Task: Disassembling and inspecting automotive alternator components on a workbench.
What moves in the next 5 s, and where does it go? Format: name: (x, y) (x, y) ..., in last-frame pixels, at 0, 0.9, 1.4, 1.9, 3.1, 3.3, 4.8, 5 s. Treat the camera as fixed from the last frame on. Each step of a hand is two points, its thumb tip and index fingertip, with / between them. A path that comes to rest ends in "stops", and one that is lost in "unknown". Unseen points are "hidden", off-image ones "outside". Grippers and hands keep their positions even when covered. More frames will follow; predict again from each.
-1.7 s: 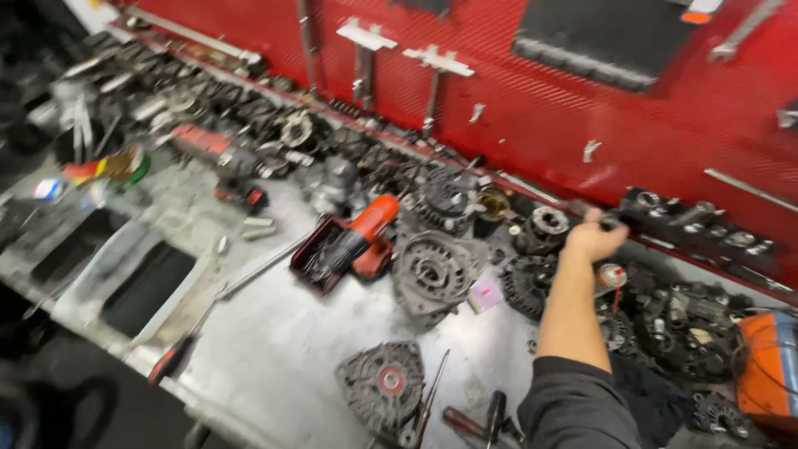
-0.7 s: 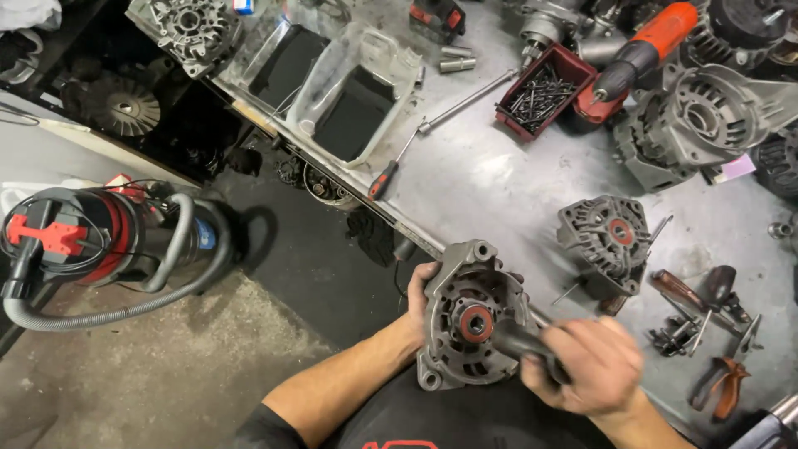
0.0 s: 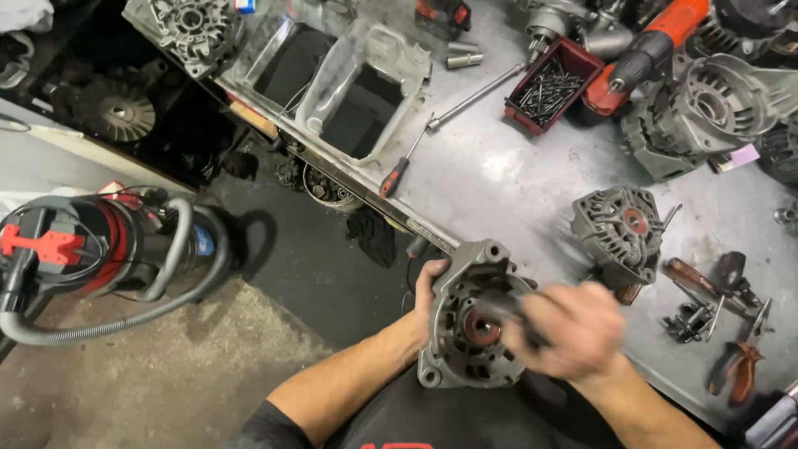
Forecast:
grey alternator housing with red bearing: (480, 319) (507, 319) (511, 315) (514, 312) (508, 315) (520, 265) (559, 255) (555, 246)
steel tube bearing driver: (511, 316) (529, 350) (597, 332) (561, 347) (556, 319) (656, 308) (622, 237) (695, 253)
left hand: (445, 257)/(501, 270) (476, 258)/(526, 272) (479, 253)/(540, 268) (480, 253)/(539, 266) (477, 249)/(532, 264) (474, 206)/(544, 215) (514, 194)/(589, 194) (507, 193)/(586, 190)
right hand: (517, 308)/(532, 298) (538, 354)/(553, 345) (586, 327)/(611, 323) (571, 350)/(589, 341) (568, 301)/(586, 294) (661, 285)/(685, 282) (651, 209)/(671, 204) (697, 236)/(713, 225)

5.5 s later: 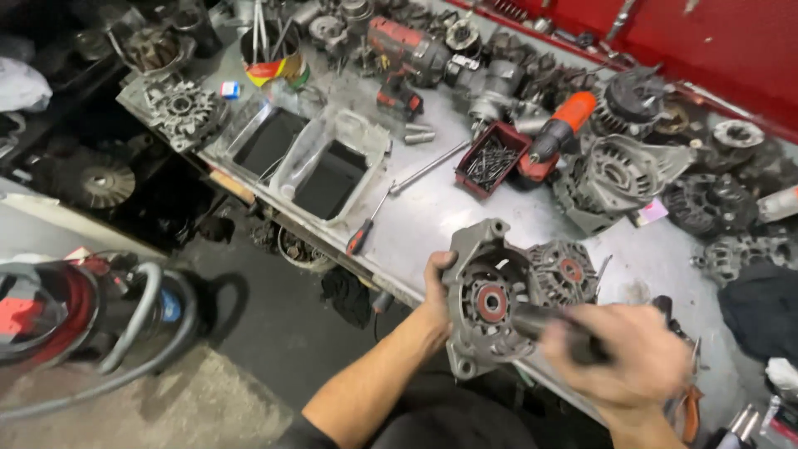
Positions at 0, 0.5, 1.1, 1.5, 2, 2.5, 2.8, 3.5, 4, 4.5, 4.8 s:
grey alternator housing with red bearing: (491, 301) (501, 311) (506, 314) (507, 316) (508, 327) (505, 324) (502, 326) (495, 345) (492, 350) (487, 371) (488, 375)
steel tube bearing driver: (559, 331) (535, 305) (559, 310) (584, 344) (554, 331) (550, 327) (542, 352) (576, 356) (553, 349) (580, 370) (557, 370)
left hand: (451, 247)/(506, 248) (464, 258)/(521, 259) (468, 263)/(526, 268) (473, 265)/(529, 274) (472, 271)/(530, 279) (467, 269)/(528, 278) (465, 273)/(523, 279) (459, 290)/(517, 299) (460, 288)/(511, 299) (462, 306)/(508, 325) (464, 311)/(506, 328)
right hand: (560, 308)/(579, 306) (532, 288)/(548, 281) (559, 297)/(578, 289) (588, 328)/(600, 328) (558, 309)/(572, 306) (570, 314)/(586, 308) (546, 337)/(562, 329) (585, 342)/(599, 338) (553, 335)/(571, 333) (560, 355)/(576, 350) (549, 356)/(564, 350)

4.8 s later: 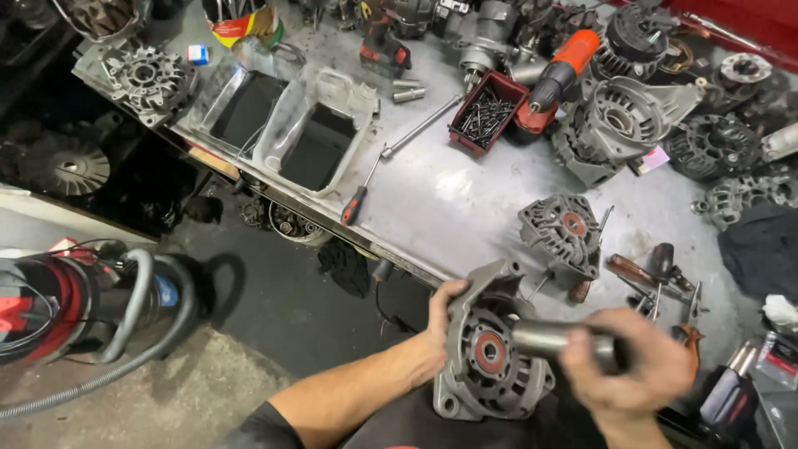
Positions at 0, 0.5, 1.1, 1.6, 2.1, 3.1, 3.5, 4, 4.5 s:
grey alternator housing with red bearing: (491, 347) (494, 352) (504, 369) (499, 360) (493, 352) (490, 366) (490, 358) (488, 361) (495, 355)
steel tube bearing driver: (564, 343) (544, 381) (549, 388) (515, 365) (557, 381) (504, 374) (528, 379) (558, 368) (518, 368)
left hand: (465, 284)/(508, 299) (468, 283)/(508, 301) (481, 293)/(527, 309) (479, 289)/(523, 307) (468, 283)/(525, 298) (471, 293)/(514, 308) (464, 287)/(509, 306) (466, 292)/(523, 305) (481, 287)/(526, 306)
right hand: (555, 329)/(570, 322) (541, 363)/(555, 353) (558, 364)/(567, 355) (531, 357)/(540, 347) (558, 366)/(565, 357) (515, 362)/(523, 353) (538, 364)/(548, 358) (557, 353)/(566, 346) (524, 360)/(533, 354)

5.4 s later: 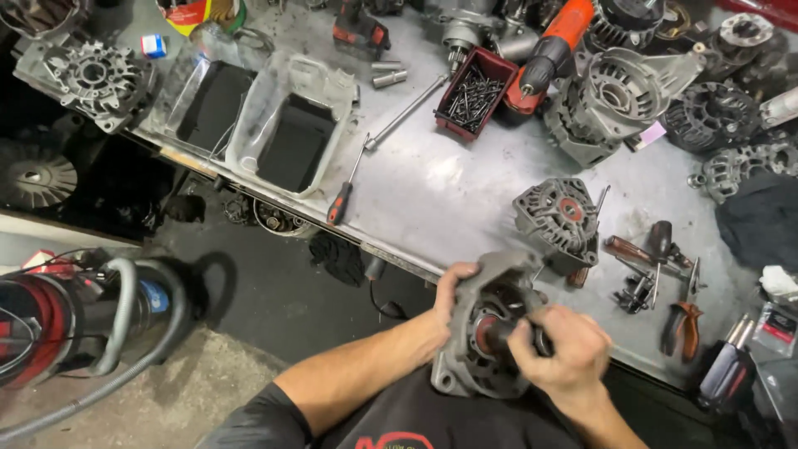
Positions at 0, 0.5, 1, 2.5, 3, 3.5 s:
grey alternator housing with red bearing: (485, 331) (510, 318) (539, 303) hidden hidden (455, 312)
steel tube bearing driver: (514, 338) (559, 320) (595, 290) outside outside outside
left hand: (468, 261)/(512, 279) (502, 253)/(543, 269) (518, 240)/(559, 256) unknown
right hand: (536, 321)/(545, 321) (554, 301)/(565, 302) (583, 277)/(596, 276) outside outside outside

